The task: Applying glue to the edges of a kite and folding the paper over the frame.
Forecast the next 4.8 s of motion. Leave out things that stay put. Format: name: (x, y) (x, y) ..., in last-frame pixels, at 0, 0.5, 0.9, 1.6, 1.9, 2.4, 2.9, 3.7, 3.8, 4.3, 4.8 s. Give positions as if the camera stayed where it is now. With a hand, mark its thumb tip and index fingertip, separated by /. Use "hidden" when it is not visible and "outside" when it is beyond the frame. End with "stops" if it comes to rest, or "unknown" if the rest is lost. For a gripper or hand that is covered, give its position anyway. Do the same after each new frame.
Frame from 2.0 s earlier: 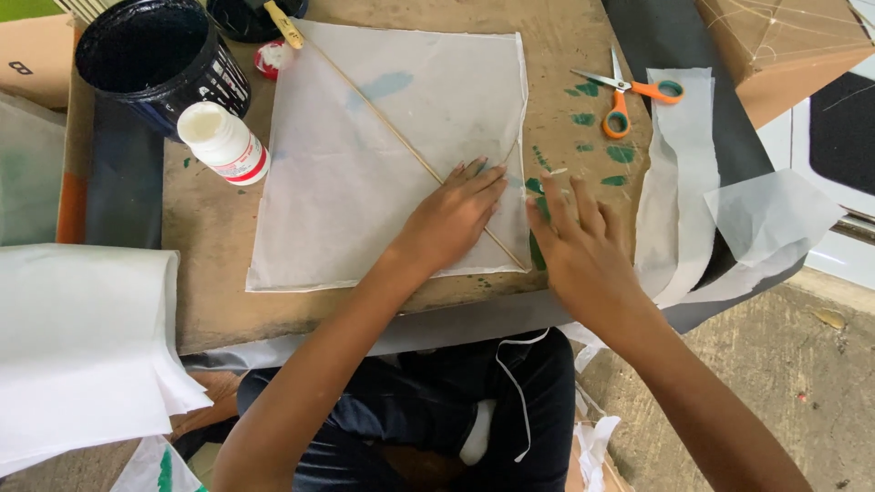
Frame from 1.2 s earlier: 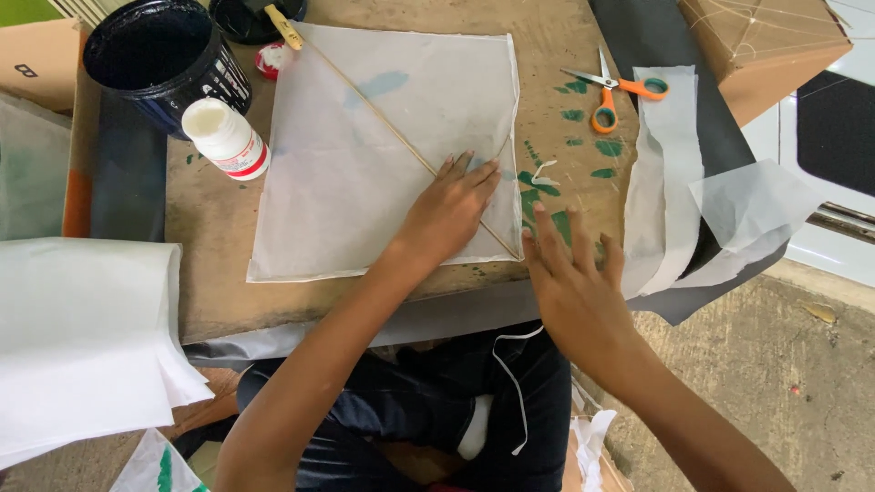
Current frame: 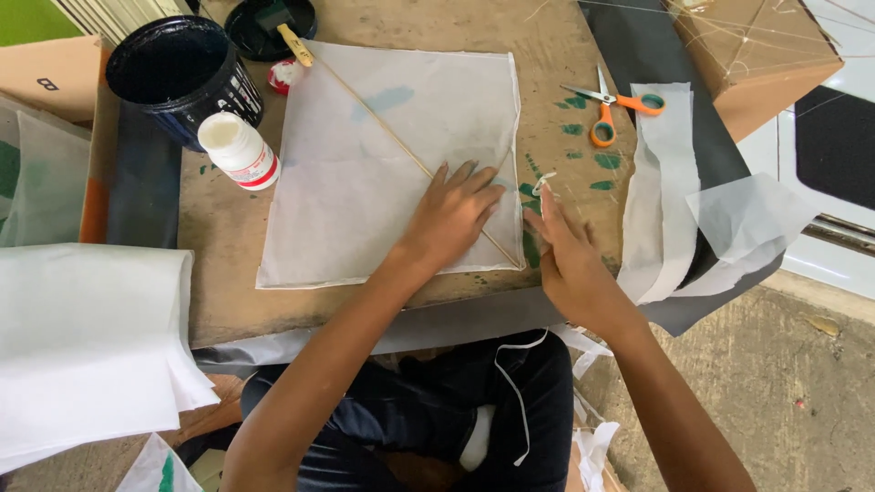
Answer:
left hand: (490, 205)/(503, 192) (507, 212)/(528, 210) (510, 210)/(510, 213) (494, 219)/(510, 223) (491, 240)/(511, 239) (496, 248)/(522, 248) (499, 239)/(518, 239) (517, 275)/(523, 264) (516, 279)/(521, 267) (507, 283)/(514, 270) (505, 282)/(511, 261)
right hand: (549, 254)/(544, 186) (571, 241)/(575, 177) (536, 258)/(554, 190) (529, 283)/(537, 220) (525, 288)/(537, 225) (539, 298)/(560, 237) (529, 297)/(555, 234) (540, 291)/(565, 232) (540, 293)/(566, 233) (536, 296)/(561, 235) (525, 306)/(559, 238)

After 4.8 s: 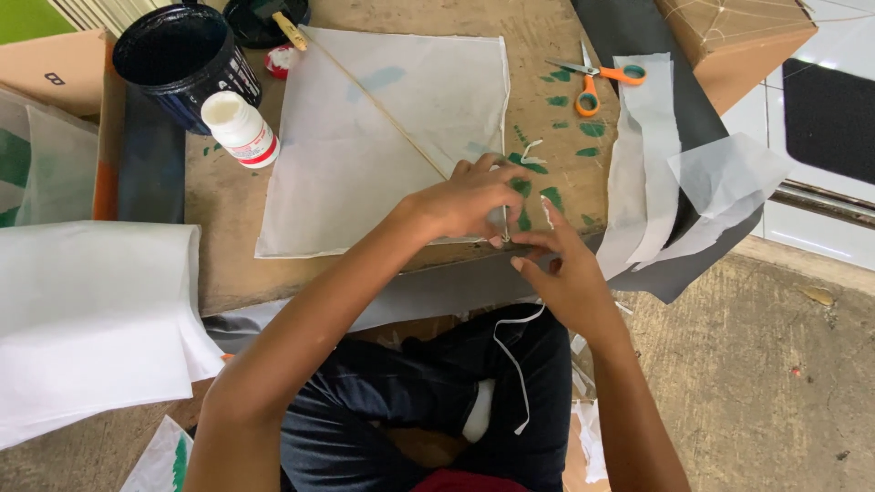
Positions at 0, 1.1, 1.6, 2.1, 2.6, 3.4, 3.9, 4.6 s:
left hand: (499, 247)/(504, 226) (492, 243)/(506, 221) (491, 239)/(502, 210) (488, 235)/(502, 199) (492, 232)/(503, 198) (486, 209)/(497, 199) (492, 197)/(506, 180) (492, 178)/(508, 162)
right hand: (517, 263)/(547, 197) (519, 277)/(544, 202) (521, 274)/(499, 226) (518, 263)/(532, 194) (500, 271)/(510, 204) (509, 251)/(522, 188) (529, 222)/(542, 161) (513, 216)/(526, 158)

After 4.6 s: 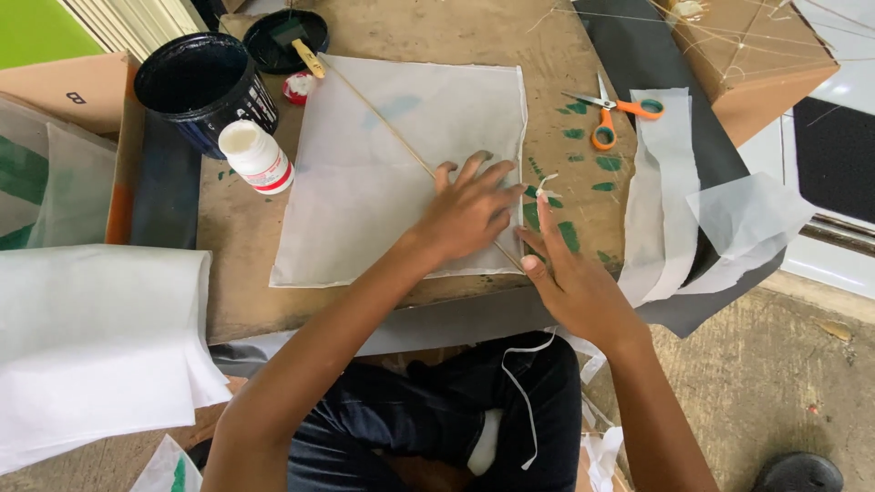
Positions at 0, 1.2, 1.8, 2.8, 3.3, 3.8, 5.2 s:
white paper kite with bamboo frame: (407, 171) (405, 171) (405, 169) (408, 170) (422, 194) (477, 151) (488, 162)
left hand: (505, 211)/(522, 195) (506, 181)/(519, 162) (496, 183)/(514, 172) (523, 311)/(521, 232) (508, 291)/(530, 265) (555, 240)/(593, 235) (426, 202)/(431, 169)
right hand: (528, 255)/(542, 195) (559, 214)/(557, 172) (515, 209)/(518, 149) (563, 245)/(577, 193) (580, 276)/(593, 237) (608, 285)/(657, 243) (640, 112)/(696, 68)

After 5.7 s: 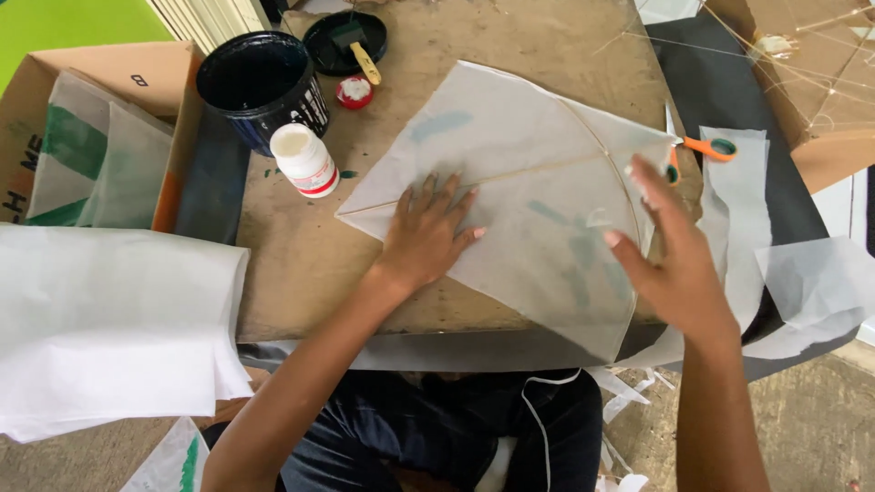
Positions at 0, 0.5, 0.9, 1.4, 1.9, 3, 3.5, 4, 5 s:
white paper kite with bamboo frame: (526, 194) (514, 162) (517, 165) (503, 162) (500, 158) (499, 164) (502, 167) (503, 178) (495, 171)
left hand: (480, 233)/(473, 191) (519, 247)/(513, 201) (544, 243)/(537, 188) (542, 244)/(526, 184) (536, 233)/(535, 180) (520, 240)/(509, 193) (517, 250)/(524, 201) (536, 274)/(533, 225) (512, 247)/(519, 204)
right hand: (613, 236)/(635, 170) (574, 289)/(577, 240) (561, 295)/(555, 255) (559, 277)/(556, 241) (575, 269)/(572, 240) (613, 270)/(621, 236) (613, 272)/(619, 235) (601, 278)/(607, 238) (612, 275)/(621, 237)

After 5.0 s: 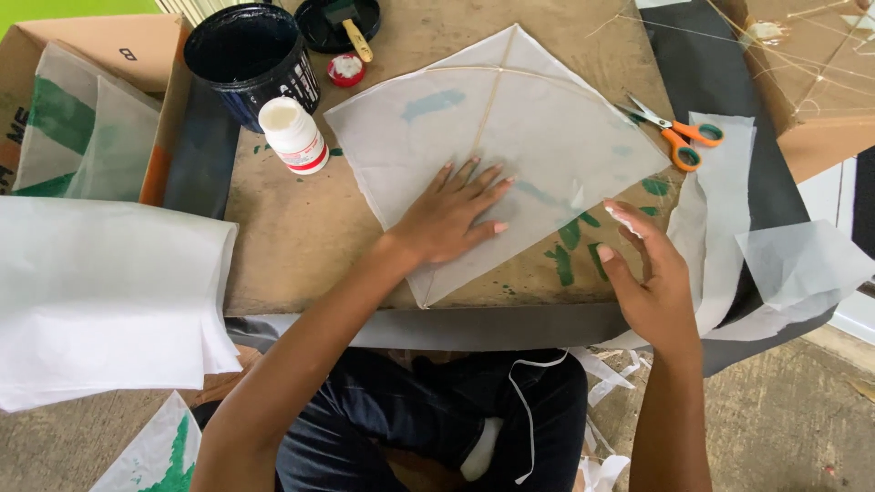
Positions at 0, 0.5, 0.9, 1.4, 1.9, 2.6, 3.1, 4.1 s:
white paper kite with bamboo frame: (489, 148) (488, 159) (498, 163) (505, 178) (464, 178) (460, 163) (459, 158) (461, 154)
small white paper scrap: (577, 193) (577, 193) (577, 193) (577, 193) (577, 193) (577, 193) (602, 186) (623, 170)
left hand: (504, 223)/(513, 181) (528, 227)/(521, 188) (548, 233)/(538, 186) (559, 248)/(553, 200) (532, 232)/(508, 183) (547, 219)/(546, 173) (546, 211)/(544, 163) (551, 210)/(549, 159)
right hand: (601, 250)/(611, 211) (595, 251)/(602, 211) (604, 248)/(611, 208) (594, 246)/(601, 206) (599, 240)/(608, 203) (591, 222)/(605, 178) (602, 187)/(619, 145) (632, 188)/(658, 132)

